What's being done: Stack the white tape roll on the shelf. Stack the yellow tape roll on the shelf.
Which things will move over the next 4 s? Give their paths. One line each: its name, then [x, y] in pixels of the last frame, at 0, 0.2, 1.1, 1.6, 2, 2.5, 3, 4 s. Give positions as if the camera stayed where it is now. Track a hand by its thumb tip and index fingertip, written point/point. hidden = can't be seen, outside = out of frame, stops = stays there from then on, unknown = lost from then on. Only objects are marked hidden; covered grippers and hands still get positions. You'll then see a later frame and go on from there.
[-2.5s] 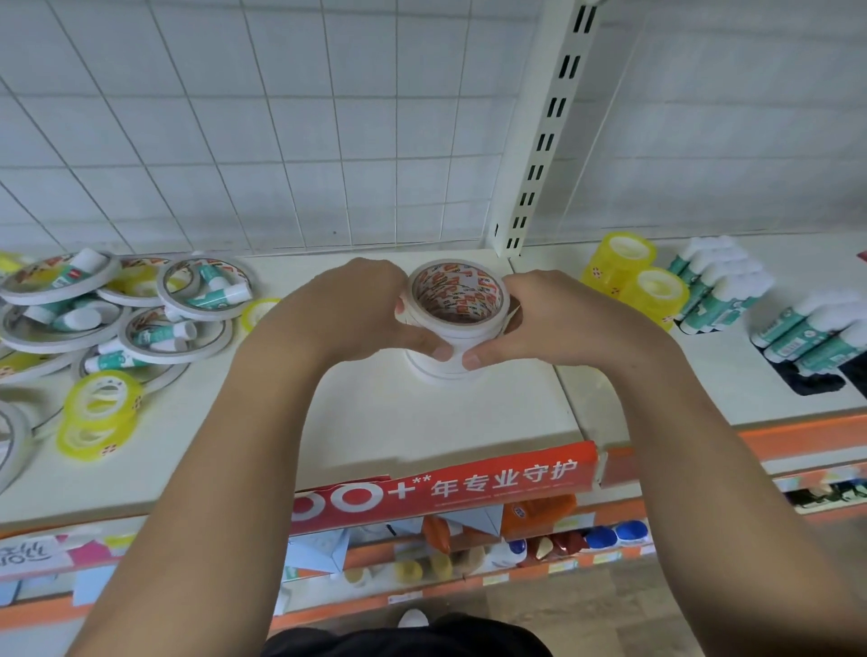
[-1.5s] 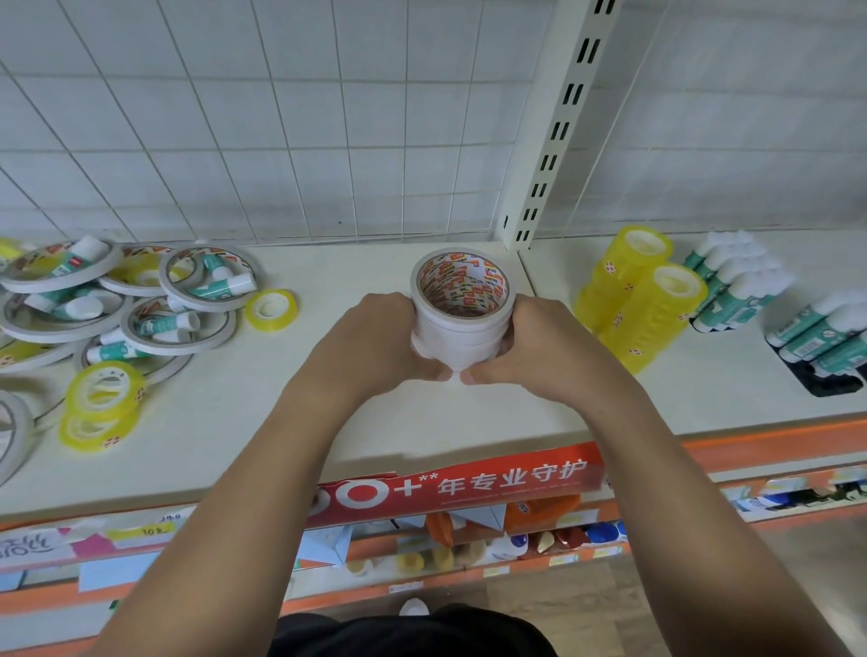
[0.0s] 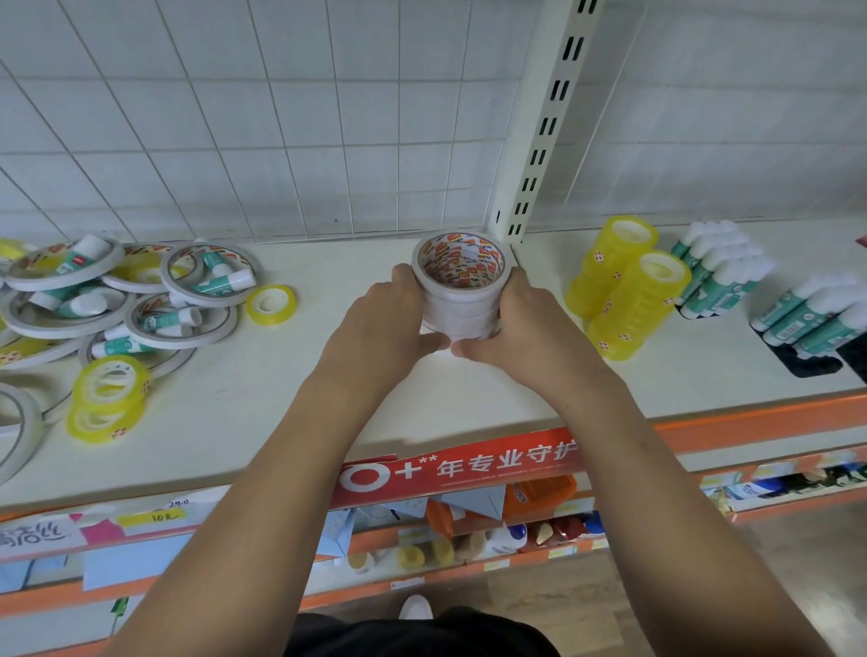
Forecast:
yellow tape roll: [111, 383] [111, 383] [111, 383] [111, 383] [111, 383] [139, 372] [167, 374] [576, 379]
yellow tape roll: [271, 303] [271, 303] [271, 303] [271, 303] [271, 303] [264, 303] [293, 339] [614, 379]
left hand: [448, 335]/[411, 298] [452, 338]/[410, 300] [446, 332]/[413, 305] [305, 357]/[300, 340] [146, 385]/[132, 351] [184, 397]/[173, 337] [213, 390]/[220, 339] [592, 406]/[585, 351]
right hand: [448, 345]/[492, 289] [452, 345]/[500, 286] [452, 344]/[498, 263] [316, 366]/[329, 361] [177, 376]/[187, 375] [239, 312]/[250, 291] [250, 357]/[268, 310] [601, 391]/[611, 343]

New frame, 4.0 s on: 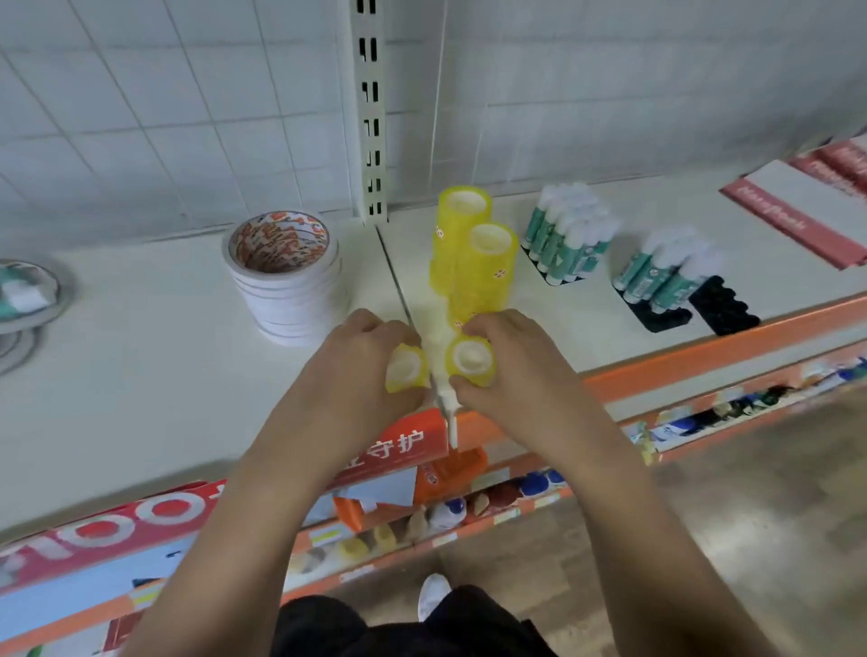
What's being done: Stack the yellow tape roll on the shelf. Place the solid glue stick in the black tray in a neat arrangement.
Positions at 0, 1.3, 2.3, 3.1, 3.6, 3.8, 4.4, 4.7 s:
yellow tape roll: [405, 368] [481, 359] [483, 330] [472, 321] stops
yellow tape roll: [470, 359] [480, 371] [483, 342] hidden hidden hidden hidden hidden
left hand: [432, 393]/[426, 336] [478, 391]/[452, 348] [476, 354]/[458, 346] [415, 354]/[399, 344] outside outside outside outside
right hand: [449, 375]/[461, 322] [497, 384]/[504, 335] [487, 356]/[501, 340] [438, 351]/[439, 338] outside outside outside outside

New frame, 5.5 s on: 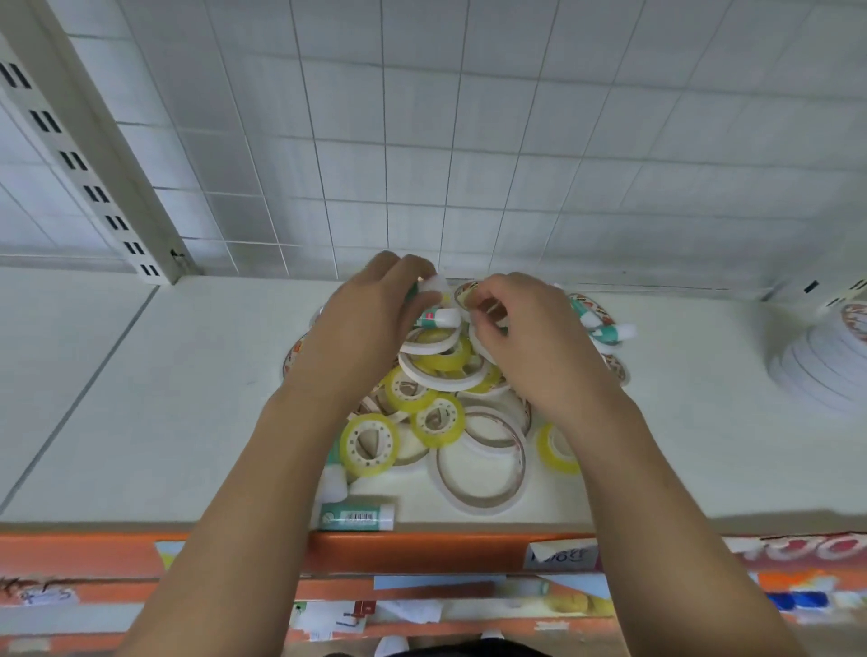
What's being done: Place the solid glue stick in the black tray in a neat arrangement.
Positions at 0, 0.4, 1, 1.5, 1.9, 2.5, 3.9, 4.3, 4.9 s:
green and white glue stick: [423, 287] [383, 307] [617, 401] outside outside outside outside outside hidden
green and white glue stick: [433, 318] [416, 319] [681, 397] outside outside outside outside outside outside
left hand: [433, 292]/[429, 274] [386, 311]/[386, 287] [636, 406]/[629, 386] outside outside outside outside outside outside
right hand: [477, 307]/[466, 298] [439, 311]/[412, 292] [690, 431]/[674, 385] outside outside outside outside outside outside

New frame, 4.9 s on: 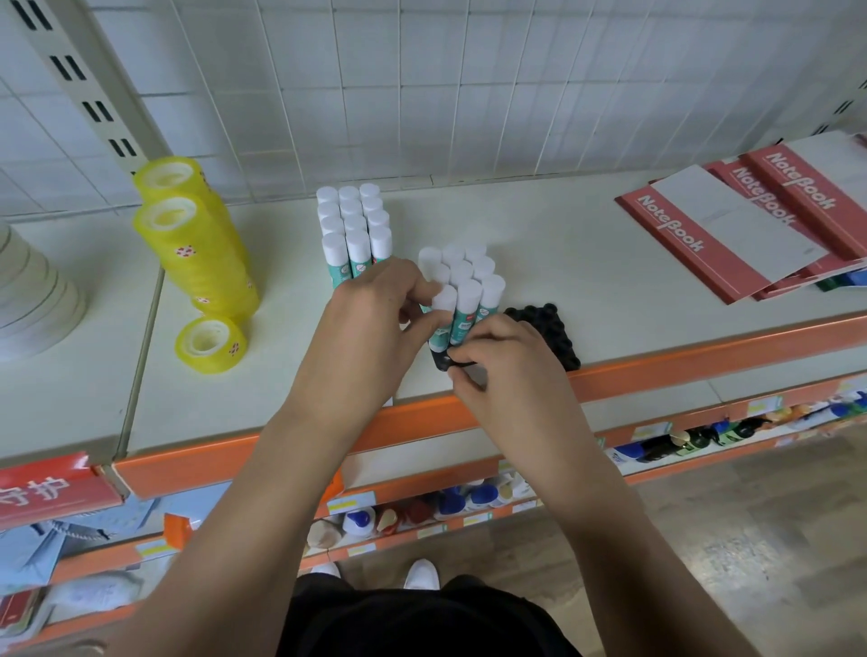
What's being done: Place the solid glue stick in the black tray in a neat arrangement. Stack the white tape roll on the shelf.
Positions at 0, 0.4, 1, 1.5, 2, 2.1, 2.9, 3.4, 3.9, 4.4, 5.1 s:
green and white glue stick: hidden hidden [366, 399] [409, 363] [490, 332] [490, 330] [486, 327] [490, 324] hidden hidden hidden
left hand: [442, 315]/[426, 300] [439, 313]/[429, 294] [359, 394]/[367, 374] [407, 366]/[409, 358] [435, 306]/[447, 289] [436, 307]/[453, 285] [441, 296]/[458, 281] [432, 288]/[447, 275] outside outside outside
right hand: [454, 367]/[451, 352] [447, 356]/[444, 344] [408, 375]/[404, 364] [422, 353]/[437, 344] [498, 322]/[501, 302] [496, 319]/[500, 300] [491, 316]/[495, 297] [489, 319]/[489, 272] [49, 411]/[57, 407] outside outside

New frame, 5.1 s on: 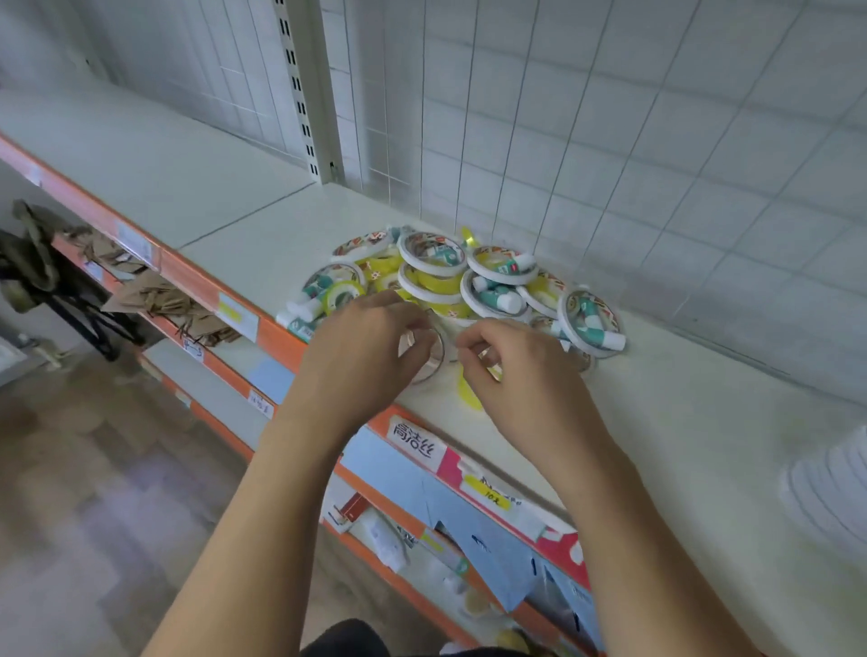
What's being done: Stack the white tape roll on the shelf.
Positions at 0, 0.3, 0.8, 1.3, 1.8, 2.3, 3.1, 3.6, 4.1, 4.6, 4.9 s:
white tape roll: [366, 245] [366, 245] [367, 243] [357, 230] [363, 231] [526, 381] [810, 514] [846, 402] outside outside outside
white tape roll: [433, 253] [433, 253] [433, 253] [430, 247] [420, 245] [606, 469] outside outside outside outside outside
left hand: [431, 328]/[428, 328] [399, 266]/[399, 268] [377, 253]/[380, 225] [360, 248]/[371, 207] [359, 254]/[385, 207] [516, 428]/[574, 368] [818, 589]/[848, 482] [865, 457]/outside outside outside outside
right hand: [465, 346]/[460, 348] [438, 289]/[437, 287] [390, 241]/[389, 243] [387, 250]/[431, 220] [381, 249]/[422, 208] [544, 453]/[617, 411] outside outside outside outside outside

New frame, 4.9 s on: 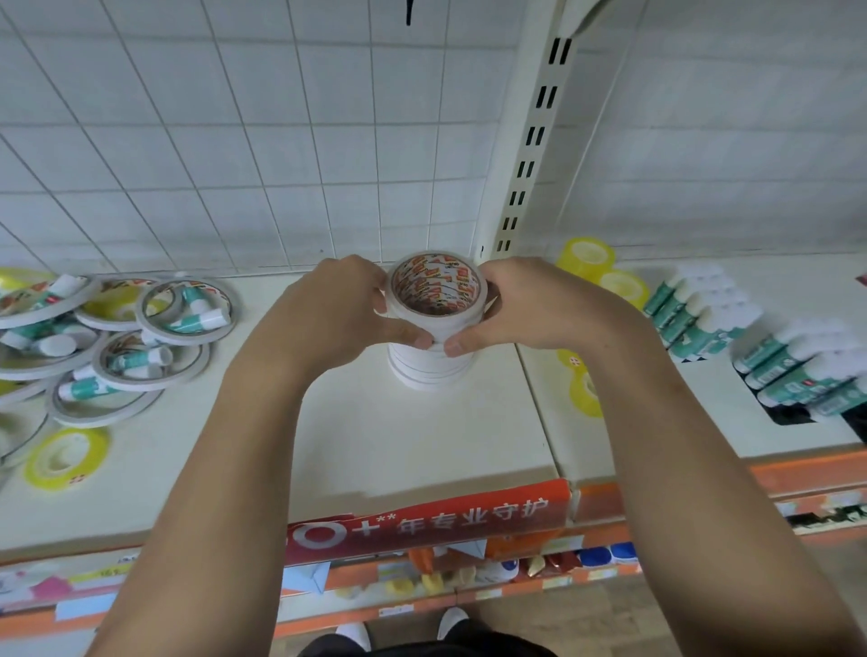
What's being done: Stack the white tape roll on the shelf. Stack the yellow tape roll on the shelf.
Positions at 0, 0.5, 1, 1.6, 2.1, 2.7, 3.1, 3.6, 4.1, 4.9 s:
stack of white tape rolls: [433, 336] [433, 330] [440, 313] [433, 311] stops
white tape roll: [436, 284] [434, 284] [440, 268] stops
white tape roll: [436, 297] [434, 296] [441, 280] stops
yellow tape roll: outside outside outside outside outside outside outside outside [284, 405] [554, 378]
yellow tape roll: outside outside outside outside outside outside outside [23, 422] [385, 419] [605, 387]
left hand: [438, 344]/[406, 306] [421, 380]/[405, 325] [426, 365]/[405, 327] [312, 371]/[305, 360] outside outside outside outside [300, 441]/[303, 374] [581, 398]/[571, 339]
right hand: [443, 353]/[449, 315] [438, 384]/[451, 330] [447, 368]/[459, 324] [341, 404]/[358, 399] outside/[32, 455] outside outside outside [352, 442]/[378, 422] [597, 403]/[626, 377]

